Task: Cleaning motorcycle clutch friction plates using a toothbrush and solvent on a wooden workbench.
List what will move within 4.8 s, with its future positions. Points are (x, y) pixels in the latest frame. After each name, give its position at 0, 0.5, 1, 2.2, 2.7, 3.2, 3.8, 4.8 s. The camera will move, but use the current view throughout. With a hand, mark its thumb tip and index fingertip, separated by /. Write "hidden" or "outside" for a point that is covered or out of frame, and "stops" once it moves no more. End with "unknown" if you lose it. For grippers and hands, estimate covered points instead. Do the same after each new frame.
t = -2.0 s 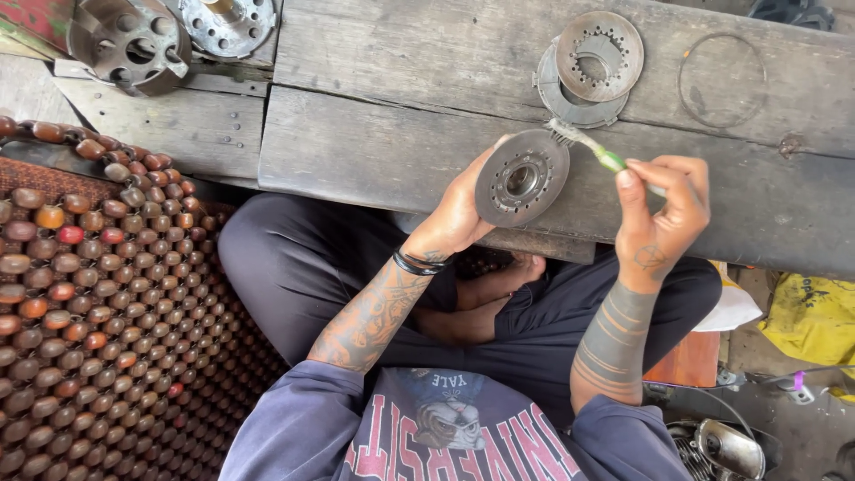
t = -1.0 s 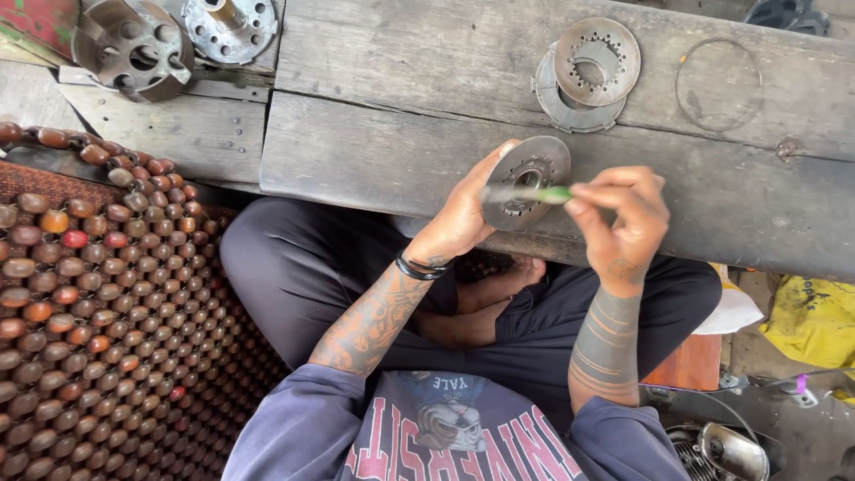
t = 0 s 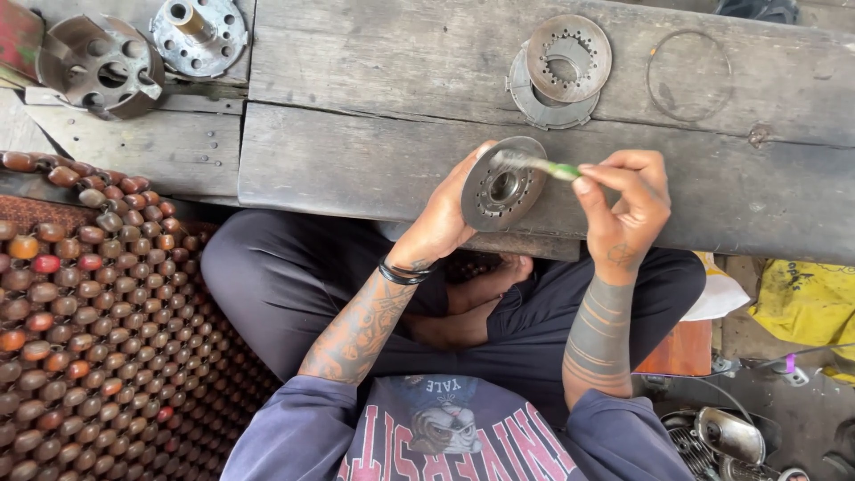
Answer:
green and white toothbrush: (564, 171) (534, 200) (566, 177) (569, 170) (529, 208) (579, 170) (576, 172) (564, 180)
left hand: (482, 150)/(513, 164) (486, 155)/(517, 151) (487, 148)/(517, 159) (483, 151)/(516, 156) (479, 154)/(512, 156) (477, 153)/(507, 152) stops
right hand: (568, 178)/(573, 174) (546, 190)/(556, 185) (571, 180)/(578, 174) (570, 177)/(577, 171) (545, 197)/(551, 190) (576, 177)/(586, 173) (574, 188)/(585, 173) (567, 191)/(577, 177)

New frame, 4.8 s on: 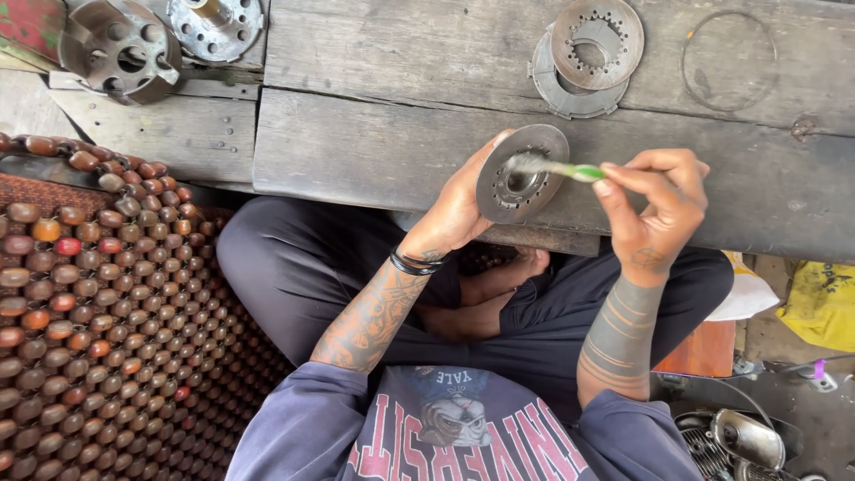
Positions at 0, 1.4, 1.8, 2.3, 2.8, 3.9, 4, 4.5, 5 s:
flanged metal clutch gear hub: (522, 174) (520, 173) (520, 174) (521, 172) (520, 175) (517, 176) (518, 175) (512, 172) (506, 164)
green and white toothbrush: (585, 172) (587, 170) (583, 178) (591, 167) (584, 170) (577, 190) (598, 175) (583, 197) (609, 180)
right hand: (588, 184)/(600, 170) (590, 181)/(604, 170) (593, 181)/(604, 170) (592, 177)/(606, 168) (590, 177)/(606, 169) (591, 195)/(603, 181) (606, 185)/(621, 170) (599, 199)/(612, 183) (609, 194)/(622, 180)

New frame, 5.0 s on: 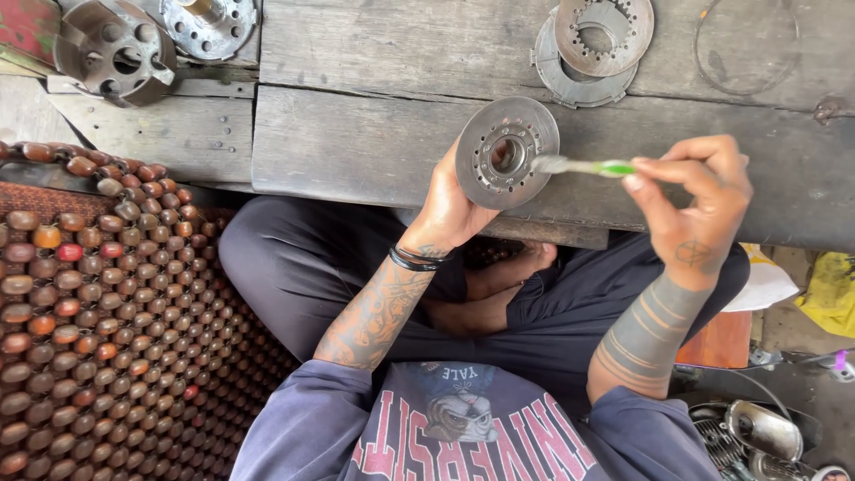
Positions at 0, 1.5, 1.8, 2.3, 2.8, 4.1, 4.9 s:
green and white toothbrush: (615, 168) (599, 182) (601, 177) (570, 196) (609, 167) (605, 164) (625, 150)
right hand: (615, 183)/(628, 168) (604, 189)/(614, 176) (605, 189)/(615, 175) (588, 197)/(597, 187) (614, 178)/(628, 166) (616, 171)/(630, 156) (627, 164)/(643, 153)

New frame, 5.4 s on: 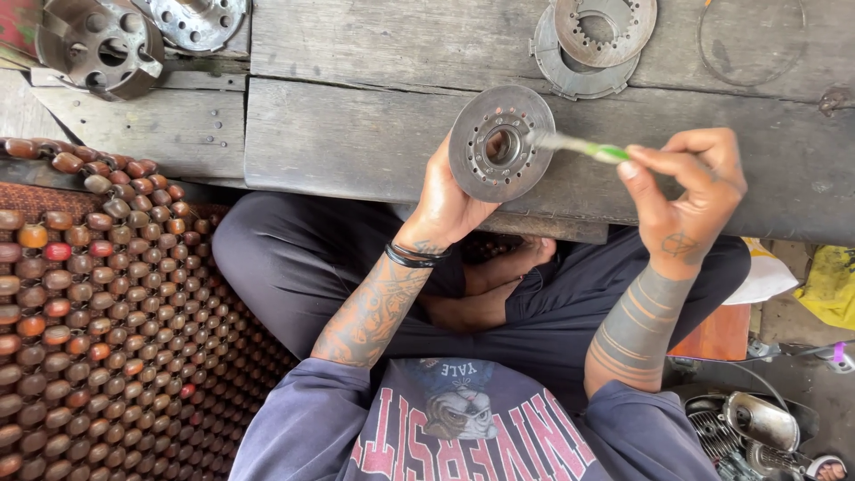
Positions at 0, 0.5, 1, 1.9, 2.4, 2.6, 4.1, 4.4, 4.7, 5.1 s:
flanged metal clutch gear hub: (502, 144) (501, 142) (509, 146) (515, 150) (515, 154) (517, 152) (513, 154) (529, 166) stops
green and white toothbrush: (609, 152) (607, 152) (641, 115) (548, 179) (553, 179) (591, 141) (606, 163) (606, 169) (593, 192) (614, 187)
left hand: (467, 122)/(506, 109) (467, 122)/(508, 107) (469, 124)/(510, 109) (472, 129)/(512, 114) (475, 131)/(514, 116) (476, 130)/(515, 115) (480, 135)/(521, 122) (536, 170)/(543, 124) (525, 161)/(536, 132) (532, 163)/(546, 141)
right hand: (620, 165)/(635, 148) (619, 163)/(634, 148) (649, 139)/(662, 131) (573, 167)/(578, 164) (567, 186)/(576, 172) (596, 164)/(607, 149) (620, 178)/(628, 162) (623, 167)/(626, 172) (611, 207)/(614, 186) (622, 197)/(649, 187)

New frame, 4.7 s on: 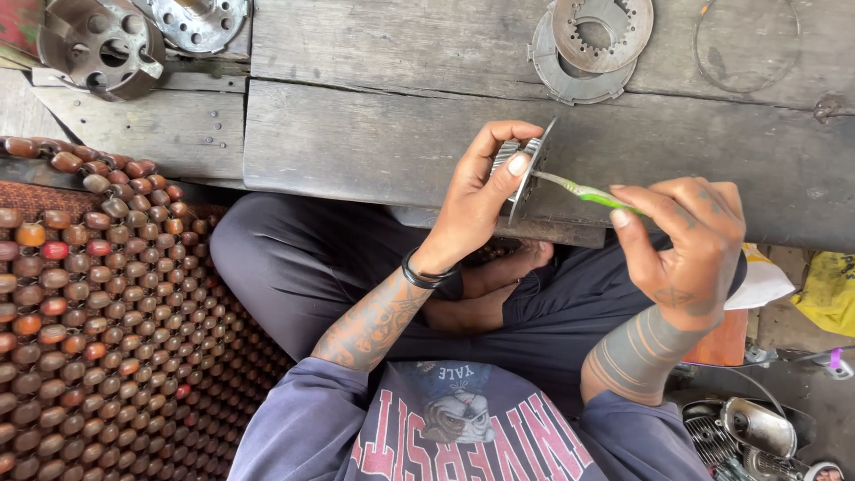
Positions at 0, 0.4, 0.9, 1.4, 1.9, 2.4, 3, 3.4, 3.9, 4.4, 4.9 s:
flanged metal clutch gear hub: (525, 167) (531, 170) (525, 173) (523, 172) (525, 167) (513, 168) (487, 161) (488, 161) (485, 161) (491, 159) (476, 138)
green and white toothbrush: (594, 196) (615, 191) (599, 215) (589, 222) (591, 213) (646, 204) (607, 172) (619, 163) (611, 159) (585, 144) (606, 153)
left hand: (527, 164)/(538, 136) (533, 167)/(548, 145) (518, 161)/(541, 143) (506, 155)/(533, 139) (523, 167)/(535, 135) (532, 195)/(508, 134) (504, 181)/(494, 114) (505, 198)/(484, 162) (502, 194)/(485, 158) (501, 193)/(482, 129) (472, 178)/(478, 125)
right hand: (613, 211)/(615, 190) (624, 202)/(651, 191) (613, 240)/(631, 220) (609, 244)/(616, 219) (606, 239)/(611, 229) (666, 240)/(676, 215) (621, 212)/(632, 186) (631, 200)/(644, 175) (629, 196)/(639, 172) (603, 183)/(604, 157) (612, 190)/(625, 164)

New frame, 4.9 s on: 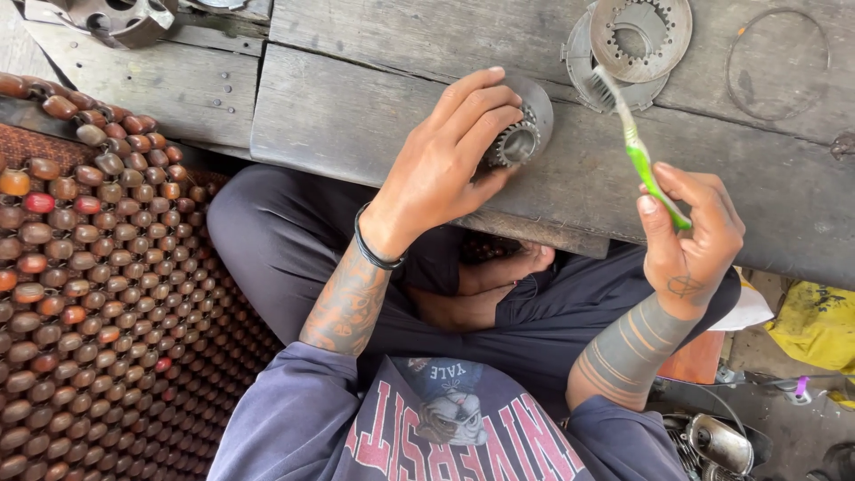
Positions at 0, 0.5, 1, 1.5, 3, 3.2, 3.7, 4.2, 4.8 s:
flanged metal clutch gear hub: (514, 127) (508, 106) (525, 99) (531, 105) (525, 101) (529, 103) (526, 100) stops
green and white toothbrush: (640, 158) (597, 182) (586, 190) (596, 172) (589, 162) (607, 171) (578, 172) (561, 169) (591, 175)
left hand: (502, 169)/(521, 113) (512, 135)/(536, 101) (519, 136)/(549, 97) (527, 141)/(557, 108) (515, 135)/(550, 101) (515, 136)/(550, 104) (514, 137)/(549, 103) (512, 133)/(546, 97) (511, 133)/(544, 98)
right hand: (640, 196)/(658, 172) (621, 208)/(618, 201) (614, 226)/(610, 195) (611, 194)/(622, 186) (608, 179)/(628, 172) (618, 185)/(641, 174) (592, 188)/(604, 185) (568, 200)/(584, 180) (603, 203)/(610, 187)

